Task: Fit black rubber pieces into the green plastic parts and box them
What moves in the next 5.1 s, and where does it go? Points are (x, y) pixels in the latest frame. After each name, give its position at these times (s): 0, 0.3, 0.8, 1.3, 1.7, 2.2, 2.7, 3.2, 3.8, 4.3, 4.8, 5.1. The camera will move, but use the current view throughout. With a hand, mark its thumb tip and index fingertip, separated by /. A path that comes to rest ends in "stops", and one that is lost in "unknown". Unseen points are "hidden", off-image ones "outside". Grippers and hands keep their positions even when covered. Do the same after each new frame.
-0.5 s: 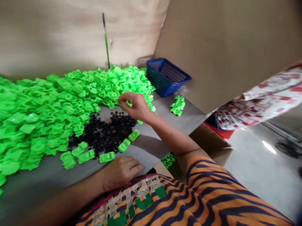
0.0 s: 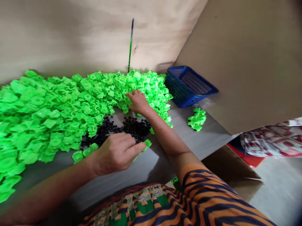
green plastic toy car body: hidden (130, 98) (110, 108) (104, 108) (107, 109) (109, 110) (109, 112) (107, 107) stops
small black wheel piece: hidden hidden hidden hidden hidden hidden (123, 115) (116, 110) (114, 110) (112, 111) (112, 108) (112, 107)
left hand: (139, 146)/(144, 146) (120, 122)/(126, 120) (115, 106)/(111, 101) (101, 99)/(101, 99) (105, 104)/(106, 101) (108, 107)/(110, 101) (107, 108)/(109, 102) (107, 112)/(107, 100) (107, 113)/(107, 99) (107, 114)/(106, 97) stops
right hand: (131, 104)/(126, 96) (130, 101)/(127, 96) (106, 113)/(108, 108) (128, 114)/(125, 115) (126, 116)/(124, 117) (127, 119)/(122, 121) (127, 113)/(124, 115) (117, 109)/(118, 110) (115, 110)/(116, 113) (113, 109)/(116, 113) stops

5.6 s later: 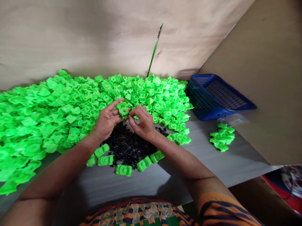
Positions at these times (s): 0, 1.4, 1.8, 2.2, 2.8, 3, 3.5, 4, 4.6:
green plastic toy car body: (123, 109) (124, 109) (123, 108) (123, 108) (117, 104) (117, 105) (120, 104) (126, 100) (127, 101)
small black wheel piece: hidden hidden hidden hidden hidden hidden (129, 112) (131, 100) hidden
left hand: (128, 119)/(126, 99) (128, 118)/(125, 99) (127, 117)/(124, 98) (127, 116)/(124, 98) (122, 110)/(119, 96) (121, 111)/(118, 96) (126, 110)/(122, 96) (129, 106)/(129, 93) (129, 106)/(130, 94)
right hand: (129, 114)/(129, 119) (130, 114)/(131, 119) (130, 114)/(129, 118) (129, 114)/(129, 117) (129, 112)/(129, 112) (128, 119)/(125, 121) (135, 114)/(130, 115) (131, 100)/(127, 100) (131, 104)/(127, 105)

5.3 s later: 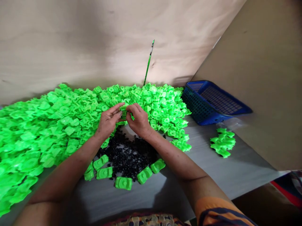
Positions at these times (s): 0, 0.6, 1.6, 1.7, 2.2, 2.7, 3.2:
right hand: (129, 111)/(125, 113) (130, 111)/(125, 113) (125, 111)/(127, 110) (126, 110)/(127, 111) (125, 111)/(127, 109) (123, 108)/(127, 110) (122, 110)/(126, 111)

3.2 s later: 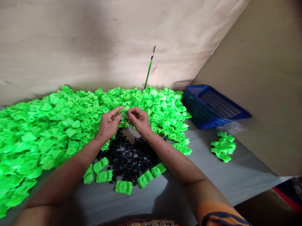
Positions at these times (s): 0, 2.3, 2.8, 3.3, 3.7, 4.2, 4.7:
green plastic toy car body: (124, 115) (115, 111) (115, 110) (116, 111) (117, 111) (118, 112) (118, 114)
green plastic toy car body: hidden hidden hidden hidden (143, 111) (131, 111) (126, 115)
left hand: (125, 113)/(125, 108) (118, 114)/(119, 105) (118, 113)/(119, 105) (118, 114)/(119, 105) (119, 114)/(119, 106) (120, 115)/(120, 106) (122, 115)/(118, 110)

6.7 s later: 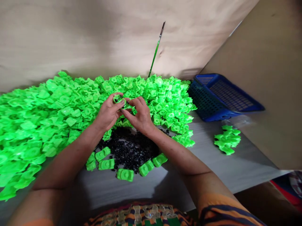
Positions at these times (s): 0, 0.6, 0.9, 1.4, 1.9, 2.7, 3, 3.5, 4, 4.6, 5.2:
green plastic toy car body: (118, 100) (124, 100) (122, 102) (122, 102) (147, 105) (212, 149) (220, 153) (221, 150) stops
left hand: (128, 101)/(122, 95) (125, 98)/(123, 90) (124, 94)/(123, 93) (122, 92)/(123, 95) (128, 99)/(124, 93) unknown
right hand: (120, 109)/(124, 105) (127, 105)/(128, 99) (125, 107)/(126, 99) (123, 108)/(125, 101) (140, 106)/(142, 101) (218, 152)/(209, 149) (204, 141)/(204, 137) (137, 121)/(136, 119) (131, 119)/(132, 119) (135, 119)/(130, 119) (130, 124)/(130, 119)

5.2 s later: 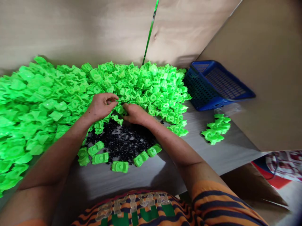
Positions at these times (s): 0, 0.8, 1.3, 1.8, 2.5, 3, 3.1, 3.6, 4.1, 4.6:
green plastic toy car body: (121, 110) (121, 112) (120, 107) (120, 99) (121, 95) (122, 97) stops
small black wheel piece: hidden hidden (128, 105) (126, 101) (128, 99) (126, 99) (124, 99) (125, 100) hidden hidden
left hand: (117, 102)/(119, 100) (119, 114)/(124, 106) (118, 111)/(122, 102) (123, 105)/(120, 96) (122, 99)/(121, 87) (124, 102)/(124, 89) (123, 104)/(124, 89) (125, 104)/(127, 93) (125, 97)/(125, 91) (125, 97)/(125, 90)
right hand: (124, 116)/(123, 111) (127, 115)/(124, 112) (128, 105)/(126, 107) (121, 98)/(127, 96) (122, 95)/(130, 98) (120, 97)/(126, 100) (120, 98)/(125, 102) (123, 100)/(122, 101) (122, 99)/(124, 98) (121, 99)/(124, 97)

